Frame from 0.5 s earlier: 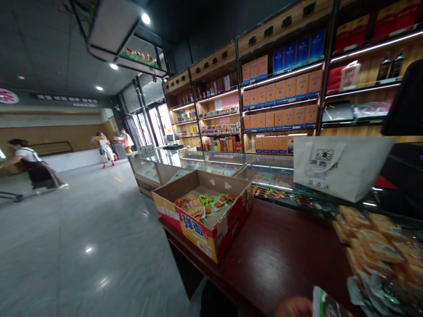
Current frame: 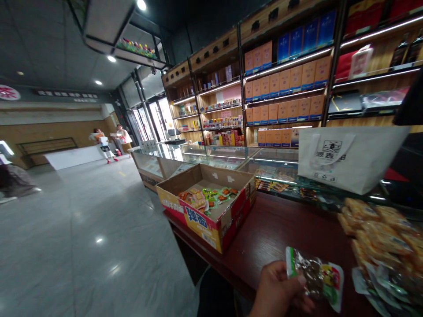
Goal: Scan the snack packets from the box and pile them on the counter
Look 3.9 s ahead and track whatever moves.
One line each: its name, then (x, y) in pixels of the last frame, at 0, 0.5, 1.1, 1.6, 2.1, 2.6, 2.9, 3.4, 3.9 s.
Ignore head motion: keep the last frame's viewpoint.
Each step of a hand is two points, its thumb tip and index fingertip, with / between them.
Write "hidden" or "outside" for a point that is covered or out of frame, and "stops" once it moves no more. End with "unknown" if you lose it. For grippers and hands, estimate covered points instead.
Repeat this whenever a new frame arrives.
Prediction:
clear green-edged snack packet: (315, 277) (319, 252) outside outside outside outside (374, 306) (353, 268) (370, 273)
left hand: (311, 283)/(307, 278) (317, 257)/(310, 259) (350, 297)/(347, 298) (339, 284)/(332, 274) outside outside (358, 304)/(339, 301) (346, 276)/(329, 273) (364, 283)/(341, 278)

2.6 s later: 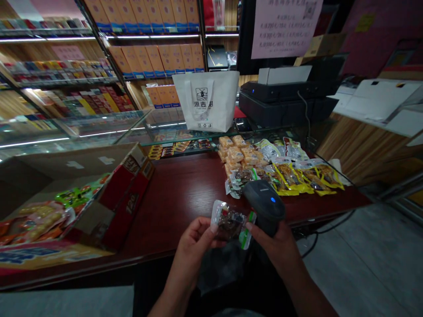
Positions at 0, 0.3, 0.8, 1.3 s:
black handheld barcode scanner: (265, 205) (272, 204) (251, 225) (257, 223)
clear green-edged snack packet: (232, 224) (224, 213) (216, 196) (223, 192)
left hand: (221, 226)/(218, 229) (215, 220)/(210, 225) (211, 205)/(205, 210) (219, 202)/(211, 207)
right hand: (248, 223)/(252, 211) (254, 218)/(256, 216) (243, 244)/(239, 255) (251, 240)/(247, 254)

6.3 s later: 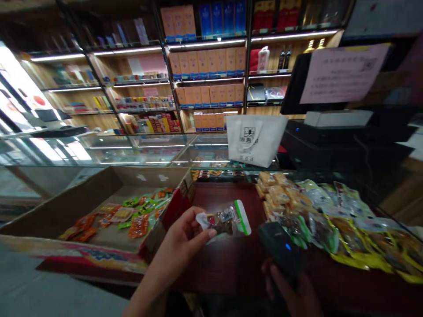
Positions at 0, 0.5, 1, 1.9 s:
black handheld barcode scanner: (281, 249) (312, 250) (313, 276) (354, 279)
clear green-edged snack packet: (225, 221) (263, 247) (252, 226) (277, 210)
left hand: (219, 232)/(209, 224) (252, 257)/(247, 253) (241, 235)/(237, 236) (272, 213)/(263, 212)
right hand: (273, 262)/(267, 266) (286, 263)/(286, 264) (311, 304)/(293, 307) (361, 310)/(328, 306)

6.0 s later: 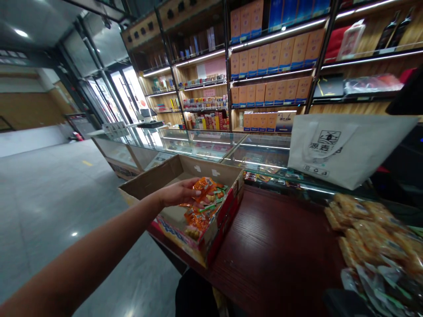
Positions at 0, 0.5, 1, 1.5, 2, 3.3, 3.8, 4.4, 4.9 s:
black handheld barcode scanner: hidden outside outside outside outside hidden hidden (377, 300) (330, 284)
orange snack packet: (202, 188) (307, 294) outside outside outside outside (344, 311) (280, 216) (295, 225)
left hand: (203, 194)/(211, 185) (283, 285)/(303, 304) outside outside outside outside (330, 311)/(317, 295) (278, 211)/(273, 213) (293, 221)/(289, 221)

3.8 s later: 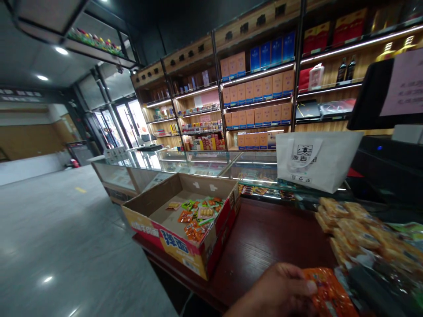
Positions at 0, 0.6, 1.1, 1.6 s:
black handheld barcode scanner: hidden (354, 280) (319, 275) (316, 272)
orange snack packet: (329, 293) (273, 220) (286, 226) (288, 227)
left hand: (315, 291)/(309, 287) (270, 214)/(267, 218) (282, 221)/(281, 224) (284, 223)/(283, 226)

